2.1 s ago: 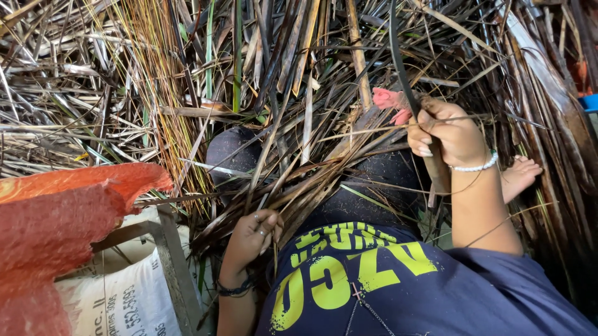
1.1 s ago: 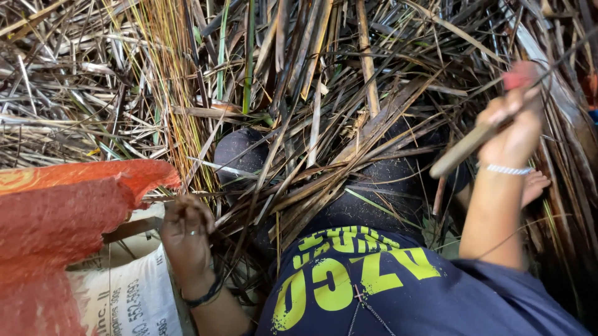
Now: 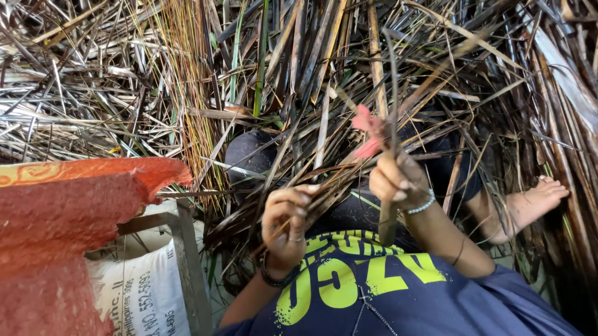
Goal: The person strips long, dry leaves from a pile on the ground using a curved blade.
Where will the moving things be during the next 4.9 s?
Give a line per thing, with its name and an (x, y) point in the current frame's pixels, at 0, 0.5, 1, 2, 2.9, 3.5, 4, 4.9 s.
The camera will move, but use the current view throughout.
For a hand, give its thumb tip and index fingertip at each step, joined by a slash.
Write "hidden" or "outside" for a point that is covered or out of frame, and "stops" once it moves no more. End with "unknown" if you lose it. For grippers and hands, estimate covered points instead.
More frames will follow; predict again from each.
curved knife with wooden handle: (392, 140) (385, 135) (351, 153) (341, 171) (376, 151) (345, 157) (413, 115) (370, 140)
thin leaf midrib: (360, 166) (377, 154) (338, 184) (345, 197) (351, 186) (357, 184) (373, 153) (353, 166)
left hand: (298, 216)/(303, 213) (317, 239)/(328, 232) (327, 200)/(333, 189) (336, 196)/(341, 200) (325, 194)/(330, 196) (330, 188)/(337, 196) (324, 190)/(331, 196) (323, 197)/(329, 207)
right hand: (401, 160)/(367, 116) (386, 150)/(366, 113) (361, 170)/(348, 155) (354, 184)/(340, 179) (365, 149)/(348, 148) (357, 169)/(346, 154) (408, 124)/(405, 126) (362, 149)/(351, 149)

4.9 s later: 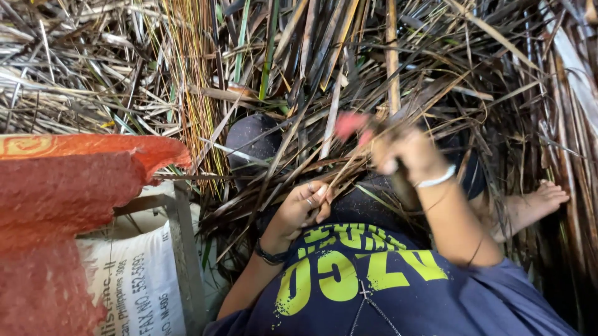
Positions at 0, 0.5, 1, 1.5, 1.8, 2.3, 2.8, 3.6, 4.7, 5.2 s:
curved knife with wooden handle: (381, 133) (395, 125) (415, 117) (414, 124) (416, 131) (421, 135) (418, 133) (397, 125) (346, 136) (350, 133)
thin leaf midrib: (360, 159) (355, 157) (256, 113) (126, 55) hidden hidden hidden hidden hidden hidden
long dry tan palm leaf: hidden hidden hidden hidden hidden outside outside outside (415, 46) (451, 58)
left hand: (325, 188)/(331, 199) (323, 187)/(328, 191) (14, 180)/outside (142, 85)/(142, 81) (182, 128)/(190, 112) (308, 65)/(312, 50) (319, 64)/(311, 42) (293, 64)/(289, 63) (341, 144)/(346, 144) (332, 148)/(342, 136)
right hand: (372, 142)/(361, 141) (393, 137)/(393, 143) (415, 109)/(417, 114) (415, 113)/(414, 115) (419, 118)/(418, 122) (424, 116)/(413, 100) (429, 128)/(416, 128) (399, 122)/(389, 130) (360, 146)/(358, 163) (360, 138)/(355, 140)

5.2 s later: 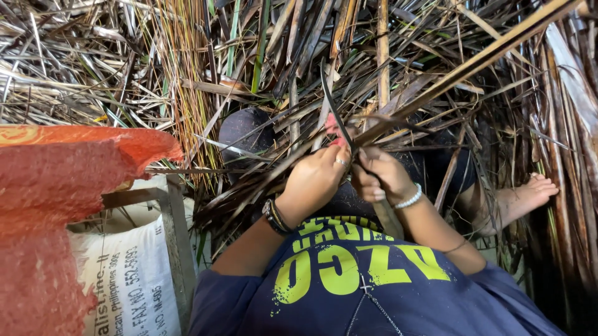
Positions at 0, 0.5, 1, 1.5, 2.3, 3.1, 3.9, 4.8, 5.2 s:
curved knife with wooden handle: (351, 147) (352, 155) (341, 161) (340, 161) (342, 146) (382, 121) (458, 80) (532, 77) (401, 128)
long dry tan palm leaf: (458, 75) (456, 78) (460, 88) (390, 75) (455, 109) (409, 103) (389, 120) (378, 112) (421, 109)
left hand: (333, 163)/(343, 151) (322, 159)/(331, 145) (323, 166)/(332, 159) (331, 160)/(327, 167) (316, 168)/(325, 154) (280, 161)/(272, 132) (261, 211)/(269, 201) (279, 198)/(285, 193) (350, 162)/(348, 141)
right hand: (362, 153)/(357, 155) (362, 164)/(350, 149) (352, 161)/(362, 185) (356, 171)/(336, 165) (351, 163)/(356, 188) (385, 131)/(381, 135) (459, 86)/(465, 92) (537, 69)/(564, 63) (393, 131)/(390, 132)

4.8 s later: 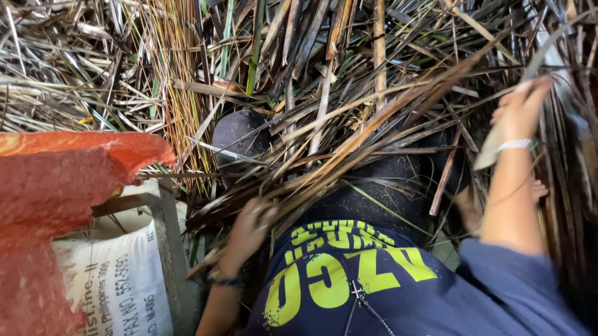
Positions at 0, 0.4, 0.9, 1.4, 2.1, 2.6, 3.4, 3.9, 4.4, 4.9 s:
curved knife with wooden handle: (523, 89) (397, 142) (380, 125) (414, 116) (390, 145) (343, 164) (411, 129) (427, 119) (446, 106) (433, 109)
long dry tan palm leaf: (374, 126) (416, 124) (387, 141) (371, 122) (412, 135) (433, 120) (392, 142) (386, 143) stops
left hand: (273, 211)/(279, 206) (345, 174)/(343, 153) (264, 224)/(266, 211) (283, 188)/(288, 172) (341, 198)/(319, 166) (324, 181)/(325, 163) (292, 195)/(302, 186) (264, 207)/(275, 193) (251, 218)/(259, 206) (253, 221)/(257, 234)
right hand: (528, 81)/(553, 75) (389, 146)/(386, 147) (373, 129)/(372, 145) (416, 114)/(403, 127) (393, 140)/(389, 167) (353, 176)/(341, 164) (406, 136)/(400, 139) (422, 124)/(415, 116) (438, 102)/(446, 112) (430, 118)/(423, 108)

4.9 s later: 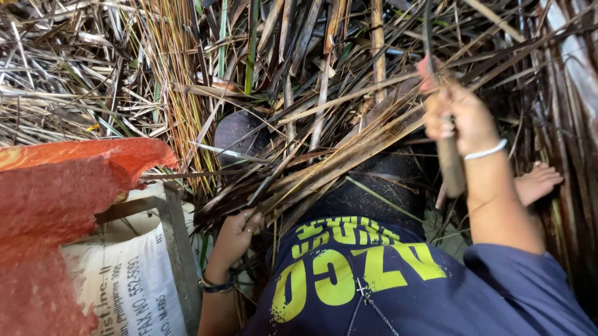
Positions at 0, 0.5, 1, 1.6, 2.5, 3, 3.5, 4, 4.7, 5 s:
curved knife with wooden handle: (436, 89) (419, 106) (400, 122) (402, 124) (472, 67) (482, 75) (396, 104) (394, 117) (354, 148) (336, 167)
long dry tan palm leaf: (388, 133) (378, 138) (384, 155) (398, 133) (390, 126) (246, 114) (365, 125) (368, 120) (387, 114) (406, 115)
left hand: (258, 213)/(262, 226) (249, 221)/(253, 227) (283, 220)/(282, 209) (319, 182)/(322, 172) (266, 212)/(276, 212) (220, 198)/(227, 192) (313, 184)/(311, 169) (296, 187)/(301, 183) (301, 192)/(304, 180) (293, 180)/(301, 171)
right hand: (433, 99)/(426, 89) (411, 114)/(411, 117) (408, 128)/(392, 117) (396, 136)/(394, 132) (473, 62)/(463, 44) (485, 52)/(472, 61) (402, 98)/(404, 125) (394, 118)/(380, 111) (361, 163)/(357, 159) (348, 178)/(353, 178)

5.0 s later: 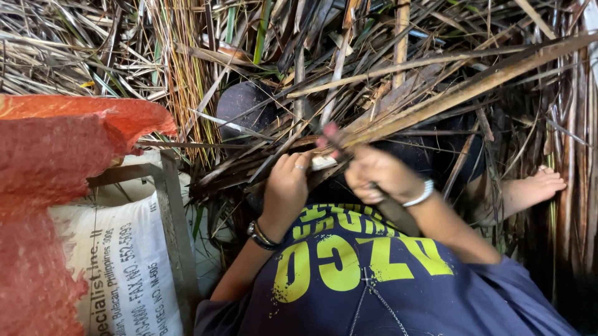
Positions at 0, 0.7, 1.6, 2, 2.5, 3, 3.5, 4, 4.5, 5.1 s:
curved knife with wooden handle: (348, 154) (400, 108) (355, 145) (361, 140) (415, 108) (452, 83) (383, 123) (342, 153) (358, 135) (379, 132)
long dry tan palm leaf: (430, 107) (401, 98) (397, 106) (379, 97) (373, 111) (377, 126) (379, 113) (376, 117) (374, 123) (374, 132)
left hand: (301, 163)/(311, 155) (279, 174)/(289, 157) (297, 183)/(302, 182) (300, 181)/(297, 173) (284, 183)/(287, 185) (253, 198)/(258, 207) (300, 176)/(310, 180) (295, 191)/(291, 205) (324, 174)/(325, 164) (315, 166)/(320, 180)
right hand: (359, 167)/(364, 167) (393, 126)/(389, 122) (363, 159)/(353, 147) (358, 156)/(348, 151) (404, 116)/(417, 121) (454, 78)/(452, 71) (383, 134)/(377, 141) (352, 165)/(345, 167) (370, 141)/(372, 151) (383, 147)/(385, 149)

